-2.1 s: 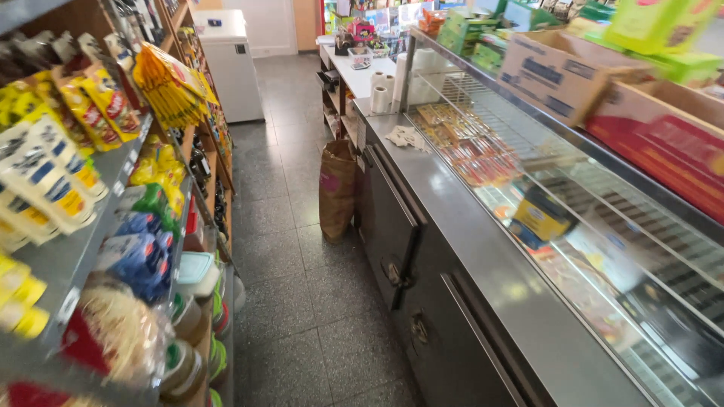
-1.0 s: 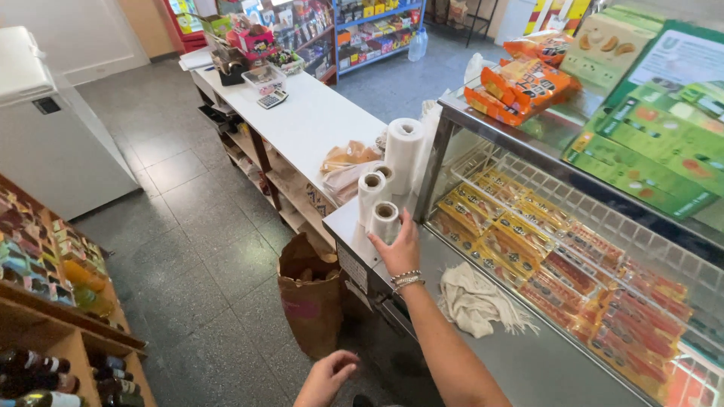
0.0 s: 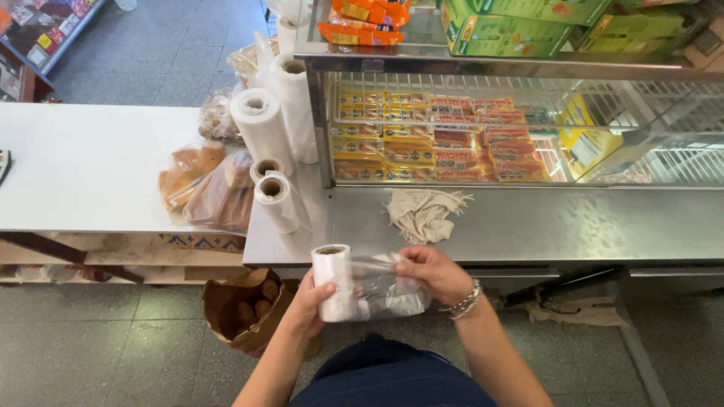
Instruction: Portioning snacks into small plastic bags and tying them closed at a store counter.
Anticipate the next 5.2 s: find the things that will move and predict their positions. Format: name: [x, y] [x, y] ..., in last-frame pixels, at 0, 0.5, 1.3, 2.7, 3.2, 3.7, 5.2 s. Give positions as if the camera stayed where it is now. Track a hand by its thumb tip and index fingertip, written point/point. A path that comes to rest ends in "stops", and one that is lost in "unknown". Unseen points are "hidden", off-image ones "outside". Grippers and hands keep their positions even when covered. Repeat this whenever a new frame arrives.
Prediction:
small roll of plastic bags: [333, 283] [311, 303] [539, 363] outside outside outside outside
small clear plastic bag: [390, 285] [391, 284] [610, 379] hidden hidden outside outside
left hand: [335, 287]/[351, 253] [309, 299]/[327, 255] [563, 341]/[553, 318] outside unknown
right hand: [400, 267]/[394, 265] [443, 248]/[437, 217] [678, 375]/[671, 377] unknown

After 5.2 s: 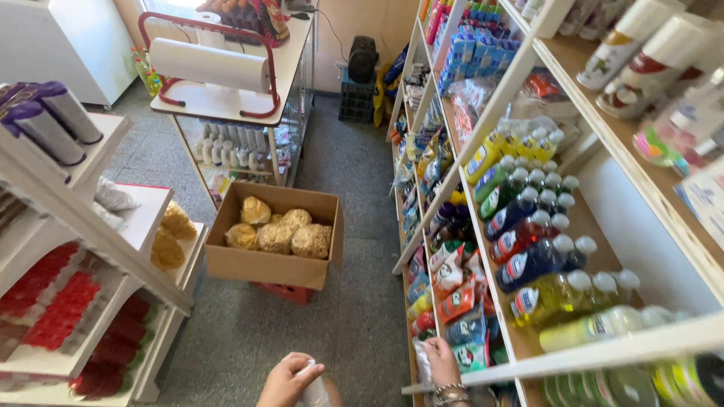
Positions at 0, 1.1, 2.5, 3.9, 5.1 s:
small roll of plastic bags: [311, 387] [290, 44] [246, 48] stops
small clear plastic bag: [424, 362] [351, 65] [275, 16] [274, 43] [274, 19]
left hand: [322, 368]/[312, 378] [301, 41]/[295, 45] [275, 18]/[271, 14] [291, 42]/[289, 48] [278, 20]/[276, 19]
right hand: [425, 344]/[423, 346] [355, 58]/[353, 60] [271, 14]/[269, 13] outside [288, 24]/[283, 27]

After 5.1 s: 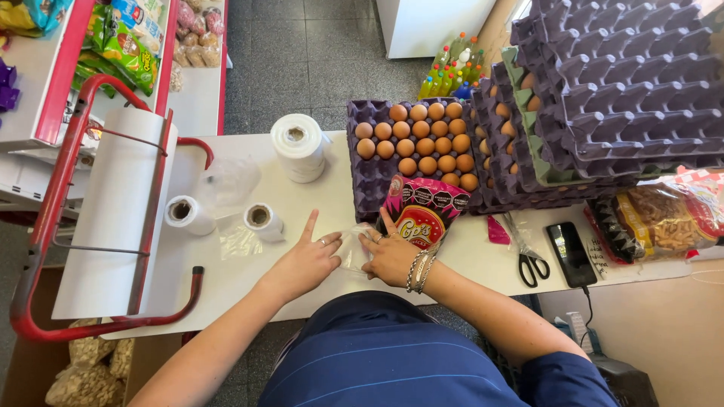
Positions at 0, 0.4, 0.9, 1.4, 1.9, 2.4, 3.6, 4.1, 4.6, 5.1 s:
small clear plastic bag: [355, 249] [343, 233] [342, 237] [348, 236] [350, 246] [347, 251] [337, 252] stops
pink and black snack bag: [422, 217] [422, 217] [416, 223] [418, 237] [405, 257] [398, 260] [383, 255] stops
left hand: [333, 264]/[332, 259] [321, 256]/[326, 251] [338, 239]/[316, 230] [333, 227]/[327, 235] [339, 234]/[333, 245] [336, 237]/[332, 247] [341, 223]/[343, 223] [336, 235]/[338, 226] [332, 240]/[335, 228] [330, 240]/[332, 228]
right hand: [367, 278]/[364, 267] [385, 255]/[387, 234] [405, 255]/[436, 222] [412, 265]/[436, 233] [424, 277]/[432, 244] [423, 273]/[429, 242] [415, 266]/[414, 239] [416, 262]/[417, 238] stops

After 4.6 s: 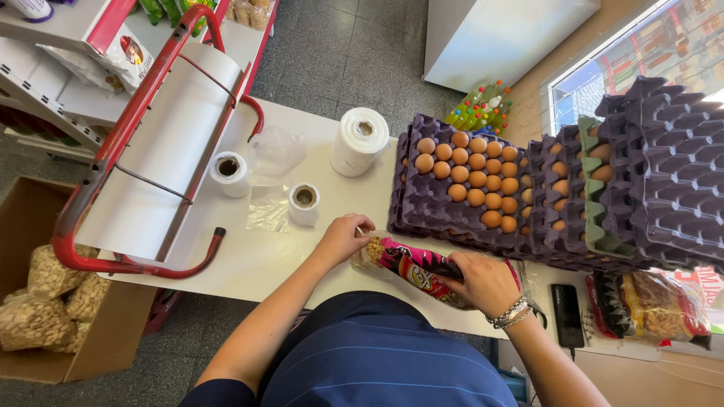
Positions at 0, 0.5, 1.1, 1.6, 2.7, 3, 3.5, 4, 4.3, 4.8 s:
small clear plastic bag: [368, 256] [368, 256] [372, 253] [370, 253] [377, 253] [377, 251] [386, 258] [367, 254] [362, 258] [350, 273]
pink and black snack bag: [422, 270] [422, 270] [421, 281] [422, 275] [437, 279] [446, 251] [464, 248] stops
left hand: [369, 241]/[373, 230] [367, 241]/[371, 229] [375, 242]/[375, 232] [371, 242]/[371, 232] [371, 239]/[370, 233] [370, 236]/[369, 229] [379, 257]/[381, 245] [340, 255]/[335, 259] [354, 275]/[354, 257] [328, 279]/[321, 267]
right hand: [447, 282]/[454, 263] [446, 282]/[453, 265] [445, 296]/[450, 280] [448, 281]/[454, 272] [479, 283]/[465, 295] [482, 262]/[463, 261] [420, 283]/[414, 276] [391, 245]/[391, 244] [375, 261]/[376, 260] [373, 280]/[380, 272]

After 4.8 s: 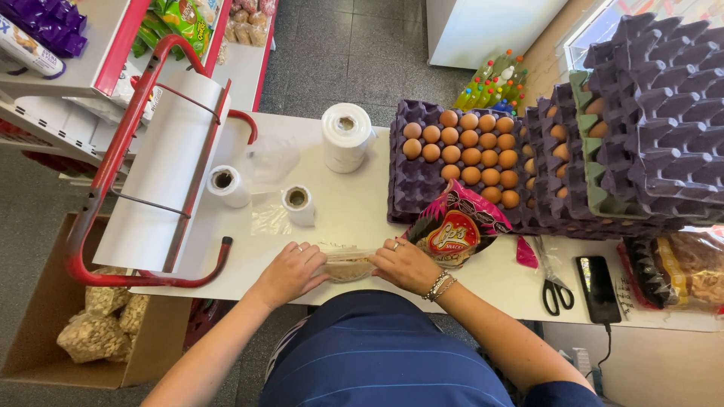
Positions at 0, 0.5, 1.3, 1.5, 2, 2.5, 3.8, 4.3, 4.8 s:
small clear plastic bag: [348, 266] [352, 281] [359, 264] [363, 259] [360, 262] [354, 262] [355, 246] [353, 250] [362, 259]
left hand: [329, 274]/[321, 263] [340, 271]/[341, 294] [360, 260]/[350, 262] [352, 259]/[346, 258] [351, 256]/[353, 249] [345, 252]/[344, 249] [348, 246]/[351, 247] [348, 237]/[338, 242] [364, 242]/[364, 244]
right hand: [370, 270]/[377, 262] [369, 286]/[369, 281] [359, 241]/[358, 238] [360, 244]/[358, 241] [360, 242]/[356, 238] [354, 253]/[349, 242] [358, 251]/[356, 249] [361, 257]/[365, 255] [368, 237]/[365, 238]

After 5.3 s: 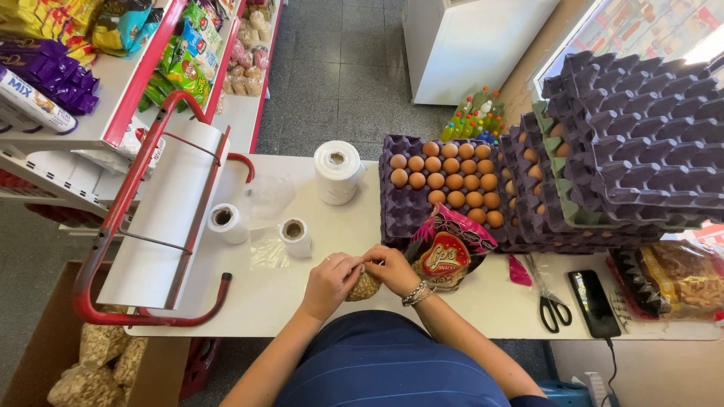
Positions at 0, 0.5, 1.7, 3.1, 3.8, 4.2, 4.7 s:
small roll of plastic bags: [295, 236] [295, 236] [300, 238] [300, 273] [254, 253] stops
small clear plastic bag: [362, 284] [354, 270] [363, 213] stops
small clear plastic bag: hidden hidden hidden [370, 276] [328, 273] [341, 264] [344, 258]
left hand: [361, 264]/[362, 262] [348, 260]/[349, 265] [310, 256]/[309, 219] [314, 275]/[298, 244] [275, 251]/[244, 240] [354, 277]/[342, 270] [322, 268]/[314, 255]
right hand: [364, 263]/[360, 261] [356, 272]/[365, 270] [308, 260]/[315, 242] [420, 245]/[411, 259] [351, 231]/[354, 238] [348, 265]/[351, 266] [364, 261]/[371, 252]

